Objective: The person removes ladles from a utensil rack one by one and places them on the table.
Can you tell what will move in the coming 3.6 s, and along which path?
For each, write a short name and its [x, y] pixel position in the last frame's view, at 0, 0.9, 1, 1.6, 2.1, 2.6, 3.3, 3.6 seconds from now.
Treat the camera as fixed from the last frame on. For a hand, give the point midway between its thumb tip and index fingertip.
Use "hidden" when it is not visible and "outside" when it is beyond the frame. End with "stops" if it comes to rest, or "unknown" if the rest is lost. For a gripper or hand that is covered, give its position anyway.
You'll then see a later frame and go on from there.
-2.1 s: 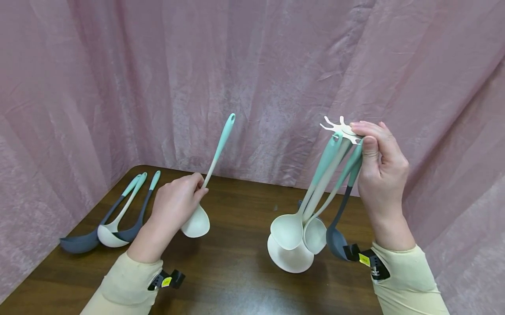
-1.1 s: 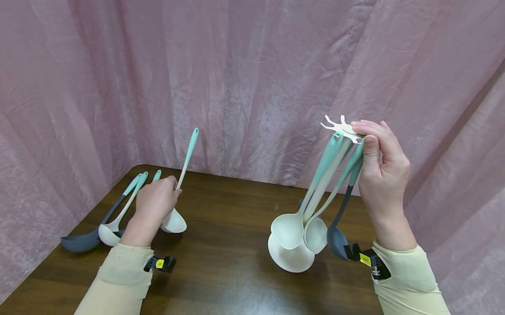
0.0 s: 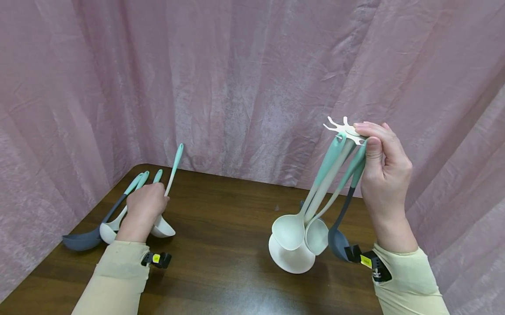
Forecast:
white ladle with mint handle: [168, 190] [166, 198] [165, 198] [163, 201] [160, 204] [160, 224] stops
left hand: [164, 201] [161, 207] [161, 207] [160, 209] [159, 209] [162, 199] [182, 181] [191, 178]

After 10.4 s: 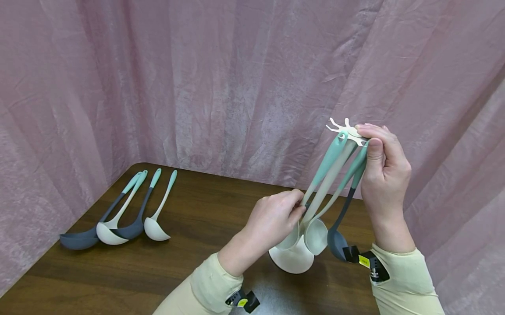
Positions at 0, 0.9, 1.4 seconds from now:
white ladle with mint handle: [307, 195] [305, 192] [296, 187]
left hand: [300, 206] [298, 204] [290, 201]

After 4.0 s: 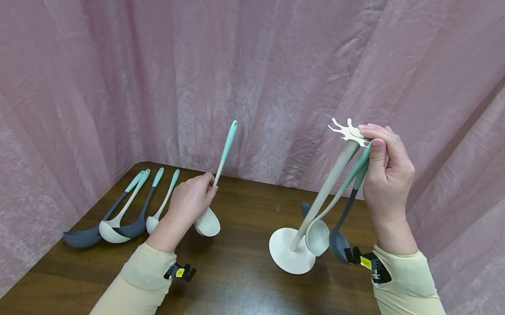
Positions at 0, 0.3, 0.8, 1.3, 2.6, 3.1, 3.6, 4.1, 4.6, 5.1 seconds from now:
white ladle with mint handle: hidden [210, 178] [201, 182] [194, 186] [187, 194] [185, 195] [184, 200] [183, 203] stops

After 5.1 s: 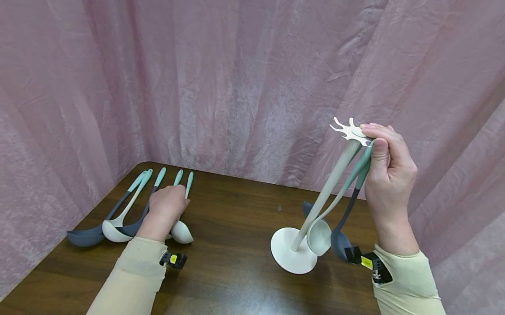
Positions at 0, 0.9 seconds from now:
left hand: [185, 203] [209, 189]

